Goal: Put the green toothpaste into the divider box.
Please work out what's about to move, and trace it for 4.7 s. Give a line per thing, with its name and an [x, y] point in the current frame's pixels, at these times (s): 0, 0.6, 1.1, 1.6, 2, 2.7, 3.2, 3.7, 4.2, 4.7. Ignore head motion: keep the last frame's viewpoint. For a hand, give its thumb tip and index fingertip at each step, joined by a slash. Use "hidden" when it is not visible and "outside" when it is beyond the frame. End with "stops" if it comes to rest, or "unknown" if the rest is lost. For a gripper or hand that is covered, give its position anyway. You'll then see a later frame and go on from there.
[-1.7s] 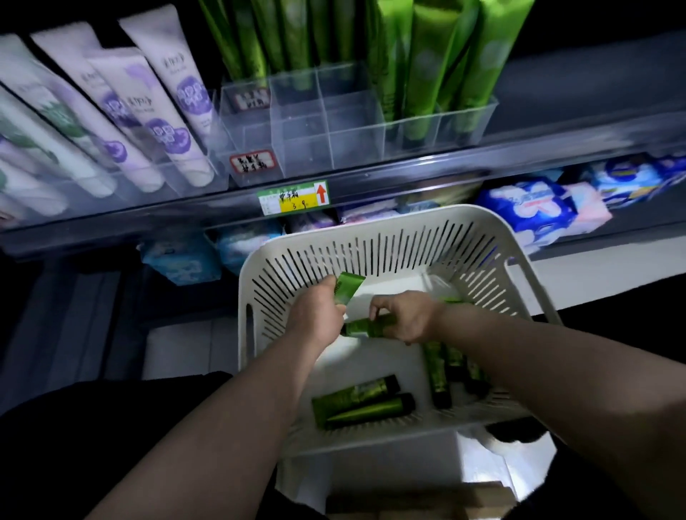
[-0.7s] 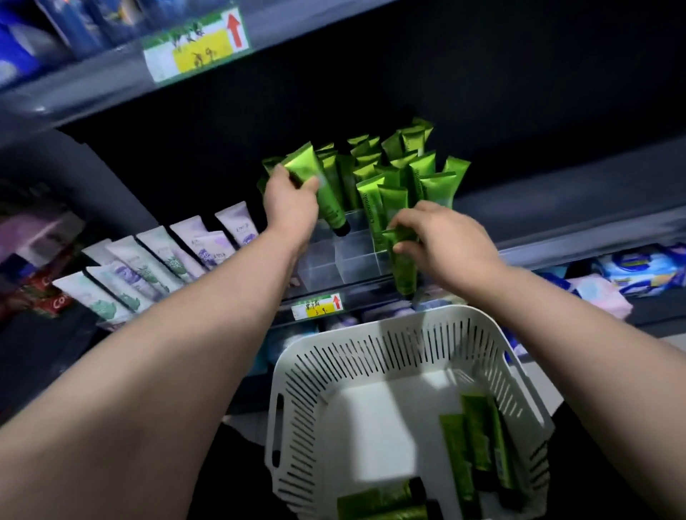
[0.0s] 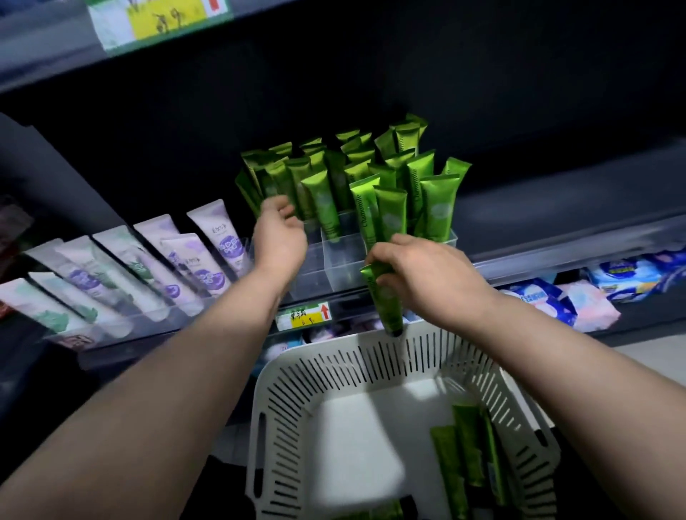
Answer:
green toothpaste tube: [385, 299] [325, 195] [336, 211] [331, 215] stops
green toothpaste tube: outside outside outside outside outside outside [332, 427] [317, 434] [339, 432] [330, 366]
green toothpaste tube: outside outside outside outside outside outside outside [364, 511] [374, 398] [381, 318]
left hand: [293, 223]/[288, 202] [303, 276]/[305, 262] [287, 274]/[297, 254] [316, 273]/[331, 260] [352, 439]/[353, 435] [352, 509]/[352, 515] [344, 414]/[328, 406] [316, 411]/[317, 390] [340, 420]/[334, 418] [321, 349]/[314, 342]
right hand: [375, 271]/[361, 252] [315, 160]/[312, 134] [341, 187]/[332, 169] [362, 231]/[343, 221] [427, 383]/[408, 375] [422, 429]/[398, 428] [372, 495]/[356, 476] [384, 504]/[371, 487] [365, 404]/[371, 380] [370, 312]/[383, 290]

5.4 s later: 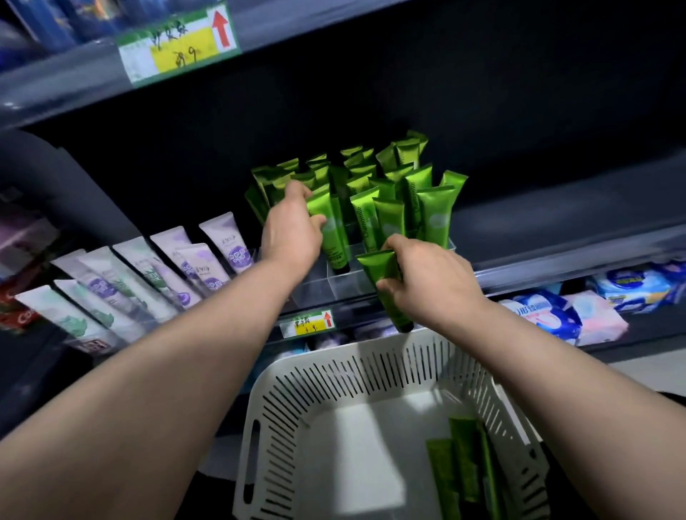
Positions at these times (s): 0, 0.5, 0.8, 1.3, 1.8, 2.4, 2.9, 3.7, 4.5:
green toothpaste tube: [386, 289] [381, 294] [378, 296] [331, 217] [350, 245] [352, 238] stops
green toothpaste tube: [444, 477] [444, 477] [444, 477] [444, 477] [444, 477] [444, 477] [444, 477] [408, 510] [342, 477]
left hand: [318, 210]/[304, 189] [314, 223]/[307, 199] [297, 298]/[302, 271] [292, 305]/[305, 279] [296, 294]/[300, 270] [337, 320]/[354, 304] [404, 432]/[415, 428] [410, 477]/[407, 436] [352, 447]/[348, 444]
right hand: [375, 269]/[380, 236] [371, 274]/[375, 245] [371, 283]/[370, 257] [329, 202]/[333, 172] [356, 227]/[348, 205] [408, 317]/[385, 300] [447, 379]/[419, 370] [456, 383]/[425, 374] [403, 397]/[386, 382]

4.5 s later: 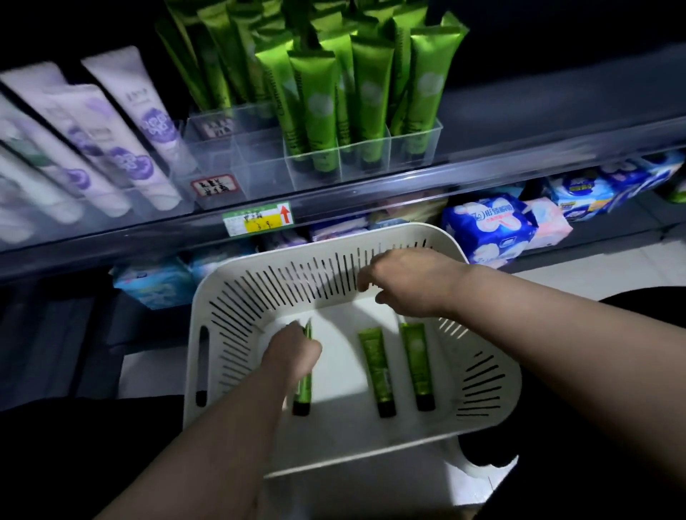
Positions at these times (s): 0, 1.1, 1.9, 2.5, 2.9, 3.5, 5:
green toothpaste tube: [303, 373] [295, 270] [235, 51] [241, 84] stops
green toothpaste tube: [377, 371] [395, 314] [335, 188] [324, 187] [313, 188] [195, 62] [193, 82]
left hand: [312, 346]/[308, 344] [299, 274]/[297, 256] [226, 27]/[212, 7] [208, 98]/[205, 46] [286, 143]/[285, 136] [147, 10]/[143, 9] [426, 344]/[393, 323]
right hand: [372, 294]/[354, 281] [359, 274]/[364, 262] [329, 169]/[305, 154] [323, 150]/[303, 112] [310, 143]/[298, 73] [336, 188]/[318, 149] [438, 266]/[415, 249]

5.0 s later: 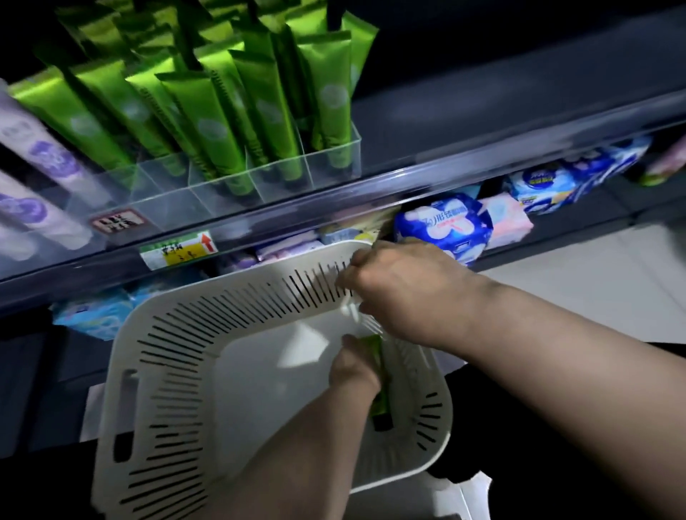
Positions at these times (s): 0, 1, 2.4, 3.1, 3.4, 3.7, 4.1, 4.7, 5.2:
green toothpaste tube: [210, 131] [190, 107] [135, 148] [121, 147] [112, 144] stops
green toothpaste tube: [378, 381] [57, 186] [70, 162] [65, 171] stops
left hand: [385, 359]/[353, 337] [45, 159]/[27, 154] [11, 137]/[25, 102] outside/[10, 101] [15, 121]/[8, 106] outside [18, 68]/[41, 67] [15, 40]/[37, 28] [56, 111]/[25, 104]
right hand: [360, 296]/[337, 277] [190, 140]/[166, 123] [127, 113]/[76, 74] [113, 105]/[62, 55] [105, 98]/[43, 44] [142, 89]/[87, 67] [190, 146]/[148, 136] [194, 160]/[158, 152] [191, 178]/[159, 167]

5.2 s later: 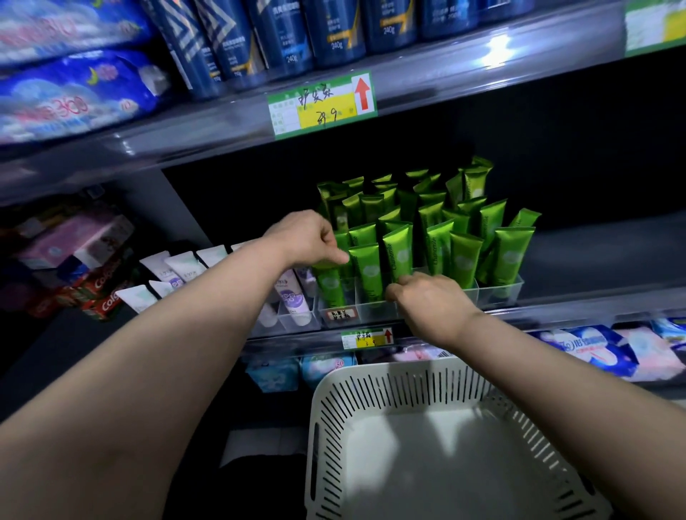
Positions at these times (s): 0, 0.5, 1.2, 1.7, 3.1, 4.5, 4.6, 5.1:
green toothpaste tube: [399, 253] [399, 253] [399, 253] [399, 253] [403, 260] [402, 279] stops
left hand: [348, 256]/[332, 251] [323, 233]/[324, 225] [381, 221]/[366, 220] [370, 263]/[363, 251] [402, 239]/[395, 233] [394, 210]/[391, 203] [390, 212]/[390, 206] [411, 202]/[408, 192]
right hand: [409, 300]/[387, 289] [411, 300]/[395, 296] [409, 306]/[399, 303] [407, 308]/[396, 302] [463, 299]/[431, 283] [453, 287]/[432, 266] [459, 292]/[439, 271] [476, 249]/[474, 241]

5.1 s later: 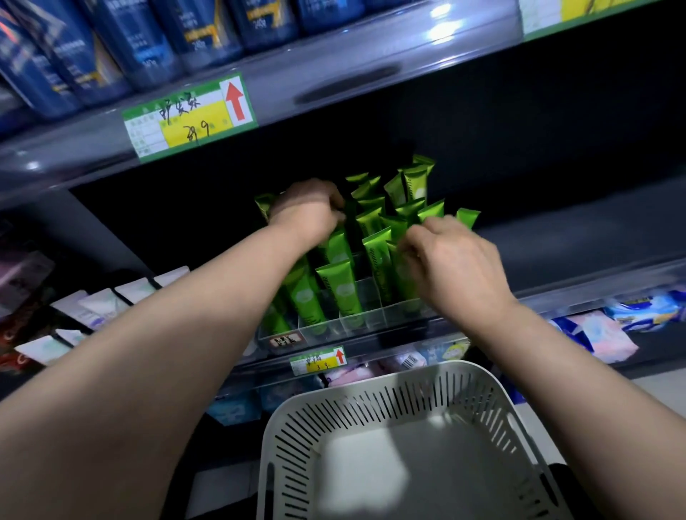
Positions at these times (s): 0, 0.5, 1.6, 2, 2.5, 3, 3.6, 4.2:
left hand: [345, 211]/[342, 200] [376, 231]/[377, 227] [377, 214]/[382, 208] [367, 215]/[372, 209] [449, 199]/[449, 190] [451, 203]/[460, 199] [419, 216]/[417, 210] [425, 201]/[430, 198]
right hand: [412, 258]/[409, 250] [398, 258]/[388, 241] [432, 259]/[410, 240] [421, 270]/[413, 265] [469, 270]/[464, 263] [471, 252]/[477, 222] [439, 244]/[432, 231] [446, 247]/[444, 220]

